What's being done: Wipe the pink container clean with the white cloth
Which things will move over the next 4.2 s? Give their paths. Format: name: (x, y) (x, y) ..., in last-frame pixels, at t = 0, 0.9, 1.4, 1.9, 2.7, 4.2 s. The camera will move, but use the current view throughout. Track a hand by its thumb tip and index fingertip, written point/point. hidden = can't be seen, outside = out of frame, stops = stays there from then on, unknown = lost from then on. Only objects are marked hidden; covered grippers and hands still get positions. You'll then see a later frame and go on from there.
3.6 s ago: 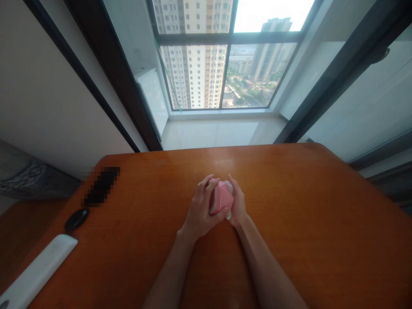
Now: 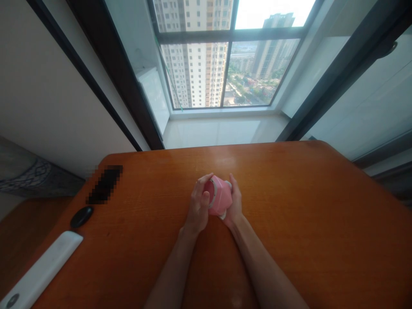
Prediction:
white cloth: (229, 187) hidden hidden hidden (225, 192) (223, 193)
left hand: (206, 192)/(212, 176) (213, 199)/(213, 175) (230, 230)/(215, 182) (218, 223)/(211, 184) (223, 215)/(207, 182) (219, 220)/(204, 182)

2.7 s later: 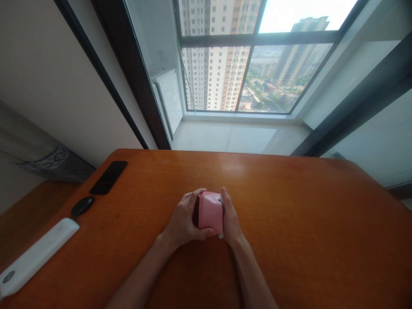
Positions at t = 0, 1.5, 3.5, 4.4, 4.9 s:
left hand: (217, 231)/(206, 191) (210, 237)/(201, 191) (155, 297)/(175, 267) (204, 230)/(207, 199) (207, 235)/(204, 190)

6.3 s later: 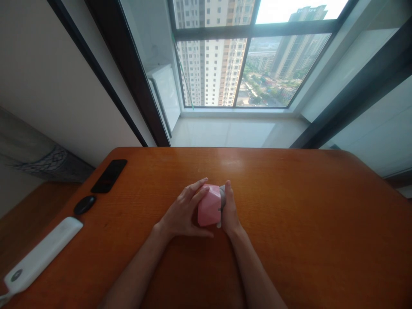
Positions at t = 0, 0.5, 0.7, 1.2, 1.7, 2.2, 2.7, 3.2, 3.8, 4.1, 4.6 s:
white cloth: (223, 198) (219, 200) (221, 200) (222, 198) (220, 200) (221, 198) (217, 203) (218, 201) (217, 205) (217, 203) (220, 190)
left hand: (214, 237)/(209, 187) (217, 223)/(206, 184) (216, 223)/(205, 182) (214, 229)/(208, 186) (212, 225)/(205, 181) (214, 228)/(209, 189) (210, 207)/(206, 186) (212, 228)/(207, 187) (204, 216)/(204, 182) (212, 228)/(208, 191) (206, 193)/(208, 186)
right hand: (227, 181)/(212, 202) (223, 184)/(206, 203) (224, 183)/(208, 202) (226, 180)/(212, 199) (225, 182)/(208, 200) (225, 181)/(211, 199) (221, 183)/(205, 203) (220, 182)/(206, 199) (219, 183)/(205, 203) (219, 182)/(204, 199) (211, 184)/(208, 201)

